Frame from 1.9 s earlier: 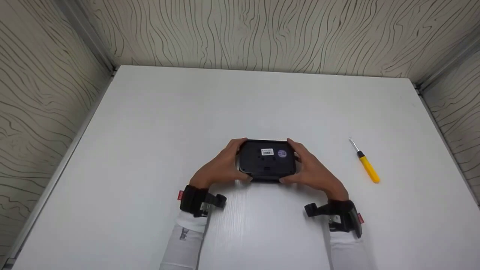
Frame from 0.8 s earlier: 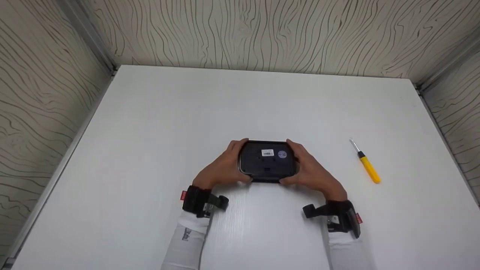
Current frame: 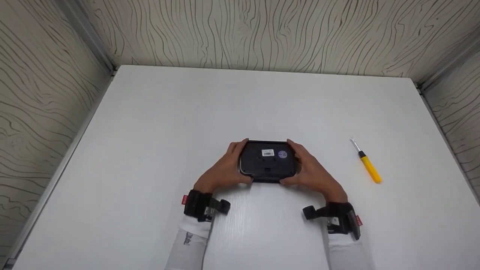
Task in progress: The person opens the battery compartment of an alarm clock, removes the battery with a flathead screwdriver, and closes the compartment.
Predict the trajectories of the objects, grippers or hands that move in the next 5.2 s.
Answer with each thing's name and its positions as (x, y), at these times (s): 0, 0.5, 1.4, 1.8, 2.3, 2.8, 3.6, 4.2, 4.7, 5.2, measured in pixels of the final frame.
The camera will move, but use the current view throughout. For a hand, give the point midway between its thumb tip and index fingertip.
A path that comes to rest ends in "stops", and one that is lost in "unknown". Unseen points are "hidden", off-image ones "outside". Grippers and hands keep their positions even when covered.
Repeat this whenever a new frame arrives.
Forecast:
right hand: (289, 167) (289, 168) (289, 167) (290, 167) (286, 164) (274, 166) (272, 173) stops

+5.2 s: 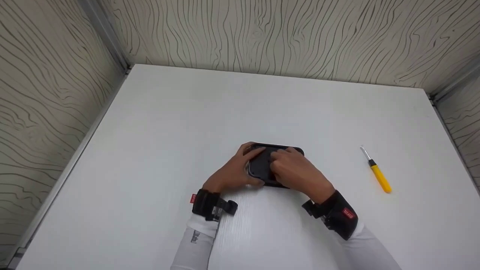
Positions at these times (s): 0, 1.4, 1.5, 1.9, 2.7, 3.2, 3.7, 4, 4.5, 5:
black battery cover: hidden (276, 168) (276, 168) (276, 168) (298, 165) (319, 166) (324, 170) stops
right hand: (280, 178) (284, 178) (284, 177) (286, 177) (309, 177) (327, 178) (332, 180) (332, 182) (332, 183) (339, 180)

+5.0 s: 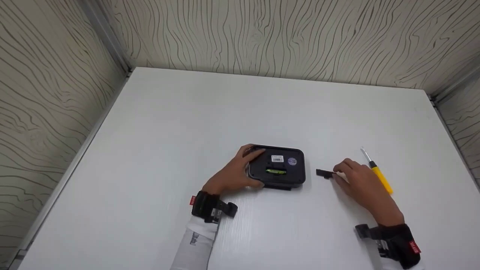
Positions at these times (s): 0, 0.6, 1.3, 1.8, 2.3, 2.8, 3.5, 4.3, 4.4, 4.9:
yellow-handled flathead screwdriver: (377, 171) (377, 171) (377, 171) (378, 173) (377, 173) (376, 169) (368, 160) (345, 155) (343, 156) (332, 157)
right hand: (339, 182) (356, 180) (377, 180) (383, 184) (385, 185) (384, 183) (377, 174) (358, 170) (355, 170) (345, 171)

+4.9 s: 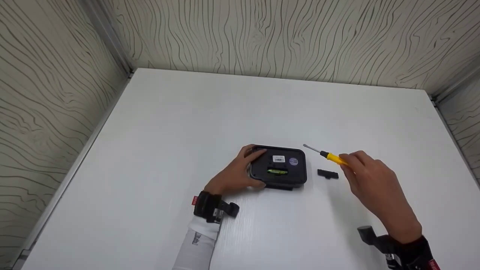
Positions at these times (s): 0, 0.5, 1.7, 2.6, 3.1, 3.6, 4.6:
yellow-handled flathead screwdriver: (333, 157) (325, 161) (314, 163) (306, 163) (303, 165) (301, 165) (295, 162)
right hand: (347, 171) (340, 174) (329, 172) (317, 171) (314, 171) (311, 172) (302, 168)

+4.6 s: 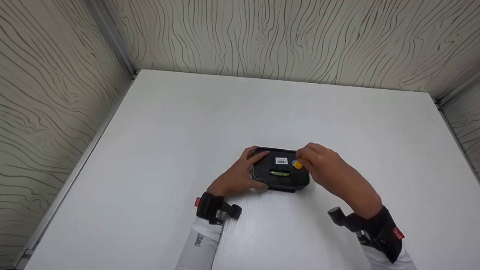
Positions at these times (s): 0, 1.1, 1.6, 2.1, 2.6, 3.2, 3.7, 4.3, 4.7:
yellow-handled flathead screwdriver: (298, 164) (300, 165) (312, 165) (319, 173) (321, 177) (321, 180) (321, 181) (340, 175) (352, 176)
right hand: (305, 170) (307, 169) (324, 171) (333, 182) (333, 186) (333, 191) (333, 192) (348, 188) (360, 191)

